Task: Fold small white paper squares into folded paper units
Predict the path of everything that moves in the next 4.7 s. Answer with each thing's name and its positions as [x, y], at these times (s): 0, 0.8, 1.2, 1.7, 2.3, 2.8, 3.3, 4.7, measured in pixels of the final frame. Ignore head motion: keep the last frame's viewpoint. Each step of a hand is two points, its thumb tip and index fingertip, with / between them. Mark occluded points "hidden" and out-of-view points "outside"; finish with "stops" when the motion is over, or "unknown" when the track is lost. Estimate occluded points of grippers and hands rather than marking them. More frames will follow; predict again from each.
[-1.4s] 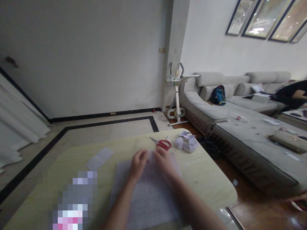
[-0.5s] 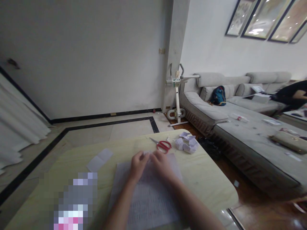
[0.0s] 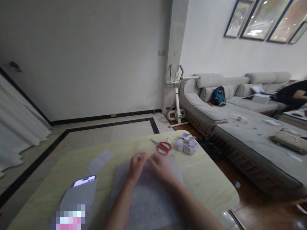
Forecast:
small folded white paper: [148, 158] [148, 156] [149, 155] [148, 153] [152, 155] [151, 156] [152, 156] [154, 155]
right hand: [149, 158]/[151, 164] [150, 160]/[149, 152] [150, 159]/[150, 153] [151, 157]/[151, 154] [155, 152]/[154, 153] [155, 152]/[154, 152] stops

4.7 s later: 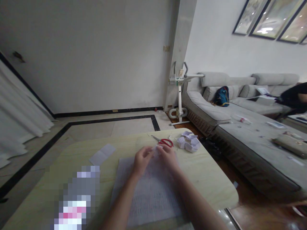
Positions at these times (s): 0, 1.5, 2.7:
left hand: [154, 151]/[154, 148] [156, 153]/[156, 155] [156, 153]/[157, 156]

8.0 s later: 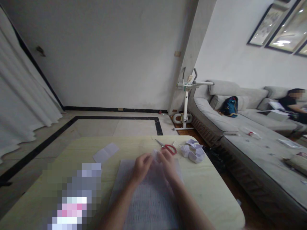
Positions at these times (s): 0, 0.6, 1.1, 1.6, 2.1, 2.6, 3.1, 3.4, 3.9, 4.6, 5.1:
left hand: [153, 156]/[154, 161] [154, 156]/[155, 160] [154, 156]/[155, 159] [153, 157]/[153, 158] [150, 155]/[150, 159] [151, 157]/[152, 159] [153, 157]/[153, 159] [153, 158]/[153, 160] [153, 157]/[153, 161] [151, 156]/[150, 162] [154, 157]/[151, 151]
right hand: [159, 152]/[159, 157] [157, 154]/[159, 160] [157, 154]/[158, 159] [157, 156]/[158, 161] [154, 158]/[155, 164] [157, 155]/[156, 161] [157, 154]/[158, 159] [159, 152]/[159, 158] [159, 152]/[158, 158] [159, 153]/[158, 157] [160, 154]/[161, 158]

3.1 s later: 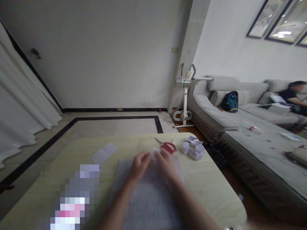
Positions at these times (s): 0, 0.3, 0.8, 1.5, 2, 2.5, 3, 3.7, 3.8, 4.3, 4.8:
left hand: [152, 155]/[153, 157] [152, 156]/[152, 158] [152, 155]/[153, 160] [150, 154]/[149, 160] [153, 156]/[151, 149] [154, 157]/[153, 151] [152, 154]/[152, 150] [152, 154]/[151, 149] [152, 154]/[150, 148] [151, 154]/[150, 150] [151, 152]/[151, 153]
right hand: [157, 152]/[157, 157] [158, 150]/[159, 156] [158, 150]/[157, 156] [159, 151]/[158, 155] [159, 152]/[160, 156] [158, 152]/[159, 156] [157, 152]/[157, 155] [155, 154]/[154, 150] [155, 155]/[154, 150] stops

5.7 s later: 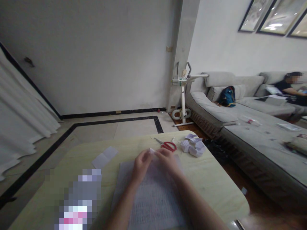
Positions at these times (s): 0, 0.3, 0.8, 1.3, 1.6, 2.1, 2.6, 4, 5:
left hand: [153, 154]/[153, 152] [152, 154]/[152, 152] [155, 156]/[155, 152] [154, 155]/[155, 153] [157, 158]/[157, 157] [154, 156]/[156, 160] stops

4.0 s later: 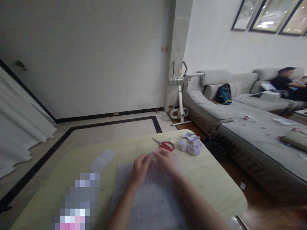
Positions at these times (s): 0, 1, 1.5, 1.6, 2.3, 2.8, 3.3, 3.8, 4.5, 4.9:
left hand: [152, 156]/[154, 159] [151, 155]/[153, 160] [151, 155]/[152, 161] [151, 155]/[153, 162] [152, 157]/[153, 160] [148, 155]/[148, 158] stops

